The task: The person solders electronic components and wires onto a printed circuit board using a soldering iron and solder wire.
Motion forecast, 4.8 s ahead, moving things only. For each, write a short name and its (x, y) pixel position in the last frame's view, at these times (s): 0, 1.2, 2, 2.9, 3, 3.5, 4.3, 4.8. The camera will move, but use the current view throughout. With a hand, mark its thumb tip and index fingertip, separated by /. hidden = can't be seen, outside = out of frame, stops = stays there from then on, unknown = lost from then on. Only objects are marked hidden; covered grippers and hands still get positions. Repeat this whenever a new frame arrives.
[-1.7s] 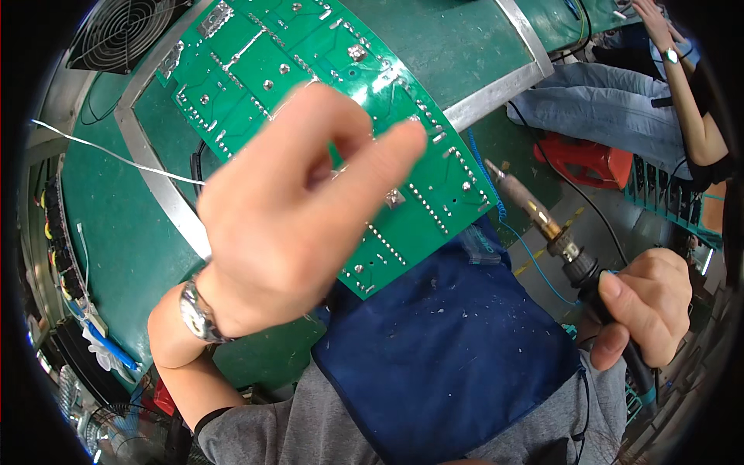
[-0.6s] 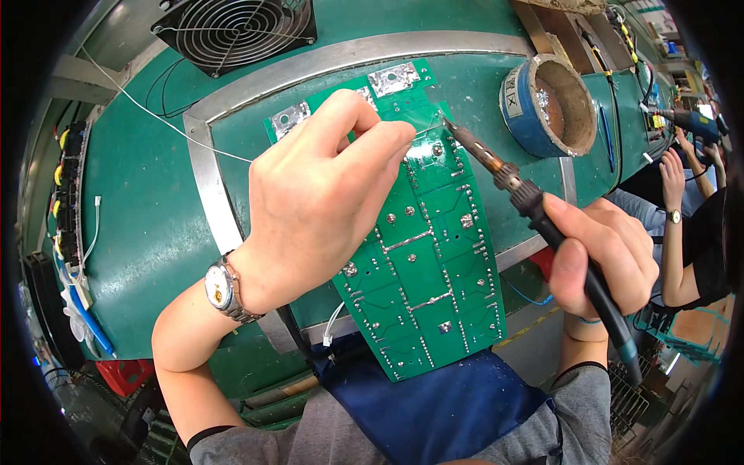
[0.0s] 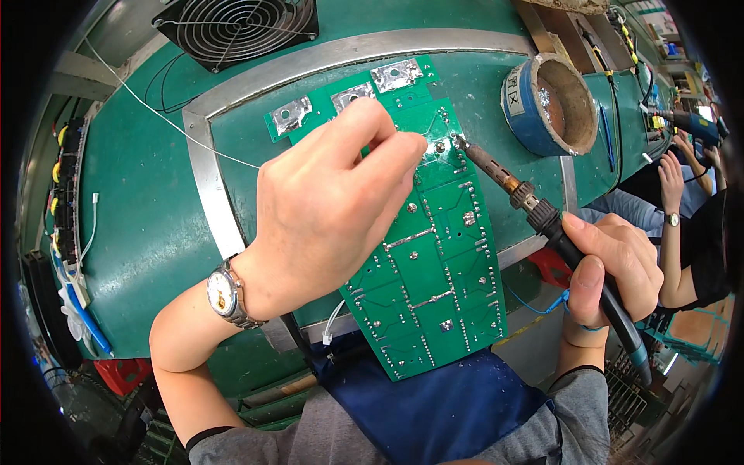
black soldering iron: (543, 216) (533, 252) (540, 276) (536, 296) (535, 297) (550, 313) (548, 329) (534, 325)
silver solder wire: (253, 167) (287, 177) (290, 192) (305, 206) (309, 204) (304, 217) (332, 296) (321, 261)
left hand: (394, 160)/(415, 144) (412, 192)/(439, 171) (415, 211)/(442, 197) (425, 233)/(458, 220) (423, 230)/(459, 217) (424, 245)/(454, 232) (437, 343)/(457, 332) (438, 272)/(465, 263)
right hand: (577, 254)/(573, 213) (552, 290)/(554, 260) (562, 312)/(565, 278) (550, 336)/(555, 305) (546, 336)/(552, 306) (561, 344)/(565, 316) (559, 358)/(563, 334) (542, 357)/(548, 336)

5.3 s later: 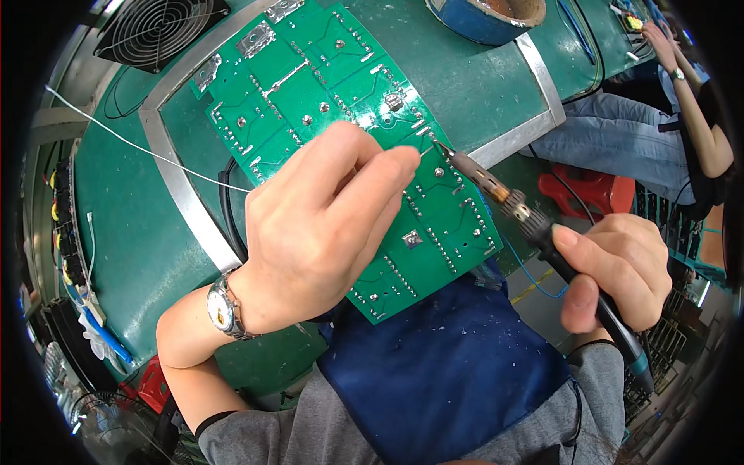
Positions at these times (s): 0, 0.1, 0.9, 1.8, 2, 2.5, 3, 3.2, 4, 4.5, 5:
black soldering iron: (538, 229) (547, 244) (552, 270) (552, 285) (543, 285) (544, 291) (543, 301) (541, 302) (542, 320) (602, 224) (599, 72)
silver solder wire: (243, 191) (251, 196) (274, 204) (294, 265) (292, 244) (302, 240) (324, 238) (332, 233) (345, 254) (281, 272) (282, 301)
left hand: (386, 178)/(412, 154) (388, 190)/(414, 168) (399, 224)/(429, 195) (417, 280)/(440, 265) (418, 244)/(434, 228) (424, 242)/(448, 222) (427, 254)/(459, 229) (432, 247)/(465, 226) (447, 260)/(475, 247) (385, 263)/(407, 247) (381, 283)/(395, 267)
right hand: (566, 265)/(561, 231) (574, 278)/(568, 245) (575, 310)/(572, 273) (571, 324)/(568, 292) (562, 325)/(561, 294) (562, 328)/(562, 299) (557, 340)/(559, 307) (552, 339)/(555, 309) (546, 364)/(554, 328) (623, 246)/(628, 224) (619, 76)/(613, 54)

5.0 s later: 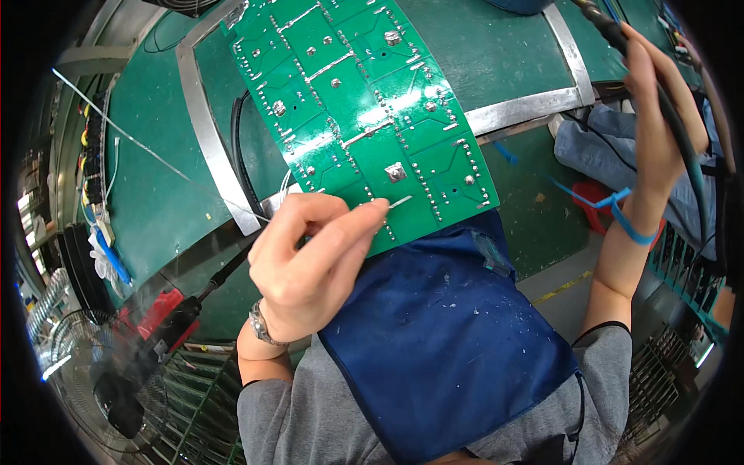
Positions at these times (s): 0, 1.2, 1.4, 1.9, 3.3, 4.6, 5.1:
black soldering iron: (622, 41) (595, 202) (631, 72) (609, 38) (539, 54) (618, 25) outside
silver solder wire: (258, 216) (284, 216) (280, 209) (301, 192) (229, 118) (189, 105) (207, 73)
left hand: (365, 224)/(376, 202) (384, 229)/(402, 199) (375, 223)/(391, 194) (400, 229)/(428, 183) (327, 106)/(326, 72) (280, 86)/(279, 54) (296, 41)/(304, 17)
right hand: (642, 46)/(636, 25) (640, 212)/(614, 180) (672, 93)/(648, 65) (640, 52)/(630, 32) (592, 38)/(563, 37) (657, 31)/(637, 16) outside

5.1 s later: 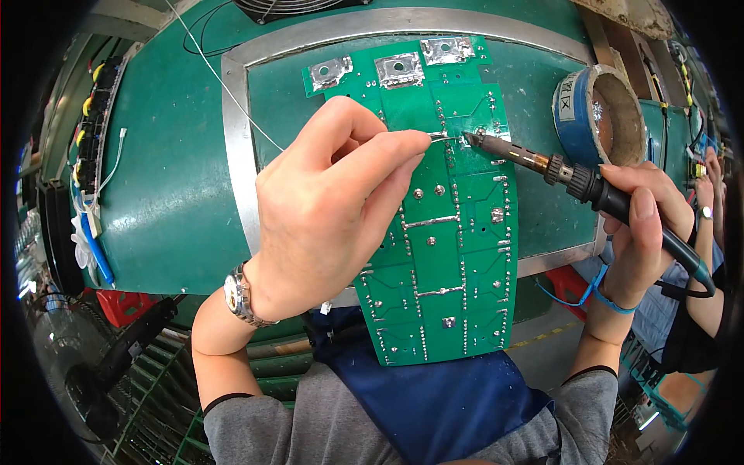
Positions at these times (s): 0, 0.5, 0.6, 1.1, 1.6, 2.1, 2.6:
black soldering iron: (584, 184) (581, 183) (591, 189) (651, 208) (656, 220) (627, 272) (567, 326)
silver solder wire: (279, 148) (287, 145) (278, 145) (205, 181) (218, 206) (229, 233) (271, 282)
left hand: (397, 153)/(423, 138) (404, 152)/(431, 137) (396, 151)/(421, 133) (314, 177)/(316, 155) (323, 206)/(326, 188) (342, 253)/(345, 242) (360, 292)/(367, 283)
right hand: (637, 192)/(604, 168) (638, 191)/(603, 167) (649, 204)/(617, 177) (672, 231)/(669, 209) (680, 251)/(675, 224) (662, 314)/(655, 263) (599, 363)/(595, 310)

